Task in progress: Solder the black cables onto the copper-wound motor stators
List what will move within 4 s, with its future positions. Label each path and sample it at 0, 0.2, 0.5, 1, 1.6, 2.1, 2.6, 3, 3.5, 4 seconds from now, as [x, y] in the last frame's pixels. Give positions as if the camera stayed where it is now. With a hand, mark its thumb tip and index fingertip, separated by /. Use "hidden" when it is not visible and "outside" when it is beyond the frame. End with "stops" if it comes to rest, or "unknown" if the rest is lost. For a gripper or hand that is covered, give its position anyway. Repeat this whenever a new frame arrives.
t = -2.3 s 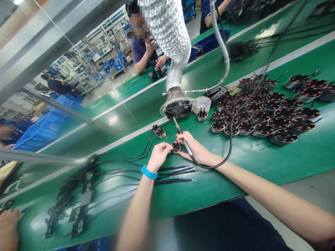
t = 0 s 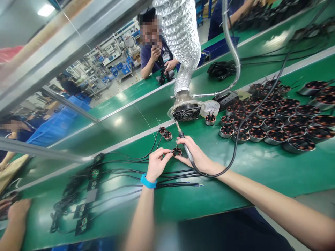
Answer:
grey soldering iron: [187, 150] [184, 151] [183, 149] [184, 150] [183, 152] [181, 155] [183, 157] [186, 157] [205, 156] [202, 159]
thin silver solder wire: [147, 123] [146, 124] [144, 124] [149, 115] [144, 125] [144, 125] [146, 126] [141, 124] stops
black cable: [133, 171] [133, 171] [133, 171] [133, 171] [133, 163] [134, 164] [135, 164] [138, 164] stops
left hand: [173, 153]/[173, 154] [172, 153]/[173, 154] [170, 152]/[170, 154] [168, 154]/[171, 153] [169, 154]/[169, 155] [172, 156]/[172, 158] [174, 159]/[174, 161] [174, 155]/[173, 158] stops
right hand: [178, 156]/[177, 144] [175, 153]/[174, 146] [172, 151]/[173, 146] [170, 151]/[173, 145] [172, 152]/[173, 148] [170, 157]/[169, 149] [175, 154]/[171, 151] [178, 153]/[173, 149] [191, 152]/[185, 155] [188, 154]/[183, 159]

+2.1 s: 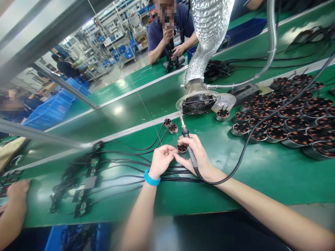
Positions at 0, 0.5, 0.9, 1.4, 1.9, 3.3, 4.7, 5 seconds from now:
grey soldering iron: [191, 151] [192, 154] [195, 153] [219, 155] [215, 157] [195, 148] [195, 151] [221, 152]
thin silver solder wire: [149, 115] [151, 116] [146, 114] [143, 113] [143, 114] [146, 114] [154, 110] [154, 112]
right hand: [177, 152]/[177, 143] [183, 149]/[179, 146] [186, 148]/[181, 143] [202, 148]/[195, 152] [198, 151]/[193, 156] [185, 152]/[184, 133] [186, 145]/[181, 138] [205, 144]/[198, 147]

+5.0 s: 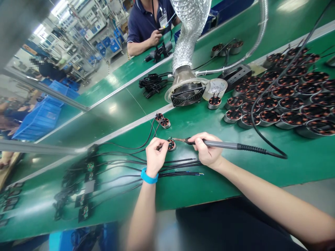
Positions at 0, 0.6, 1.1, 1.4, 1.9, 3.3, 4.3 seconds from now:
grey soldering iron: [212, 144] [208, 144] [211, 141] [209, 144] [180, 148] [202, 140] [210, 143]
right hand: [195, 137]/[189, 141] [190, 139]/[184, 144] [195, 136]/[188, 141] [191, 137]/[185, 140] [173, 144]/[164, 140] [185, 133]/[181, 133] [190, 137]/[185, 141]

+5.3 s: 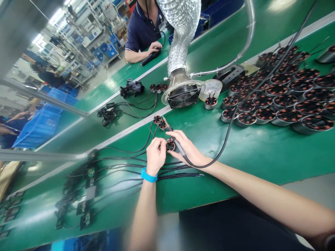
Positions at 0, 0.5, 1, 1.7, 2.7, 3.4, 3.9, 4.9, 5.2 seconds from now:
grey soldering iron: [178, 146] [181, 145] [179, 146] [178, 147] [182, 147] [183, 142] stops
copper-wound motor stator: [171, 145] [174, 142] [172, 144] [172, 145] [177, 143] [175, 141] [175, 140] stops
thin silver solder wire: [139, 128] hidden hidden [132, 143] hidden [137, 120] [137, 115] [136, 120] [137, 113]
left hand: [164, 141]/[167, 146] [164, 145]/[165, 148] [169, 147]/[170, 150] [169, 149]/[167, 150] [175, 146]/[173, 151] [176, 145]/[169, 147] [171, 141]/[170, 144] [172, 138]/[172, 139] [171, 137]/[171, 138]
right hand: [171, 151]/[167, 134] [178, 145]/[169, 136] [179, 146]/[167, 139] [178, 146]/[167, 139] [178, 148]/[170, 136] [176, 146]/[170, 133] [176, 145]/[172, 132] [177, 142]/[170, 133] [175, 142]/[171, 132]

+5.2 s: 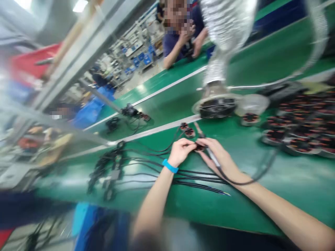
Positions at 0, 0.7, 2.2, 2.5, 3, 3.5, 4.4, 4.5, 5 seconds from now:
grey soldering iron: [211, 154] [252, 175] [237, 158] [231, 156] [229, 156] [231, 155] [233, 157] [233, 157] [220, 151]
copper-wound motor stator: [200, 147] [194, 137] [194, 134] stops
copper-wound motor stator: [275, 137] [275, 137] [213, 151] [213, 152] [215, 154] [213, 154] [214, 154] [214, 153] [208, 151]
thin silver solder wire: [167, 117] [170, 105] [165, 117] [164, 117] [167, 115] [169, 114] [171, 115] [162, 119] [173, 116]
black cable: [157, 156] [159, 157] [166, 156] stops
black cable: hidden [203, 174] [203, 174] [203, 174] [203, 174] [203, 174] [203, 174] [211, 175] [200, 178]
left hand: [197, 145]/[197, 146] [201, 143]/[188, 132] [207, 155]/[207, 162] [206, 151]/[206, 161] [213, 150]/[213, 159] [213, 146]/[213, 152] [211, 154]/[209, 155] [216, 170]/[213, 168] [201, 153]/[202, 153]
right hand: [201, 151]/[198, 141] [233, 158]/[225, 148] [220, 158]/[226, 144] [214, 157]/[218, 144] [214, 159]/[218, 146] [214, 159]/[219, 146] [213, 159]/[221, 145] [213, 158]/[222, 145] [207, 157]/[209, 142]

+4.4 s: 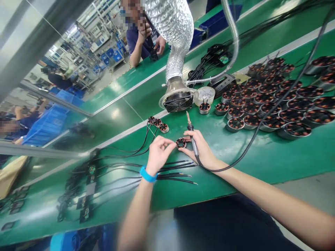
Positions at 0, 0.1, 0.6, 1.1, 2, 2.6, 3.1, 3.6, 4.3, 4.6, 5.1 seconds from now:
grey soldering iron: [194, 143] [194, 143] [184, 140] [184, 141] [178, 153] [183, 150] [181, 157] [184, 158] [185, 152] [204, 155] [203, 155]
copper-wound motor stator: [181, 143] [181, 142] [175, 142] [174, 141] [171, 143] [171, 143] [171, 143] [171, 143] [173, 143] stops
thin silver solder wire: [137, 114] [129, 119] [139, 114] [140, 115] [137, 119] [136, 121] [140, 122] [140, 123] [131, 120] stops
black cable: [174, 163] [181, 162] [168, 168] [168, 168] [168, 168] [168, 168] [172, 169] [174, 168] [171, 164] stops
left hand: [177, 144]/[176, 145] [183, 157]/[181, 156] [168, 145]/[170, 145] [168, 146]/[170, 148] [163, 146]/[163, 148] [166, 147]/[166, 150] [173, 154]/[175, 155] [175, 156]/[178, 157] [169, 147]/[169, 150] stops
right hand: [181, 148]/[184, 134] [181, 147]/[184, 134] [175, 147]/[174, 134] [170, 143]/[171, 135] [167, 149]/[167, 148] [170, 147]/[174, 145] [169, 155]/[167, 150] [172, 156]/[170, 154] [177, 148]/[171, 143] [190, 147]/[182, 146] [188, 149]/[182, 152]

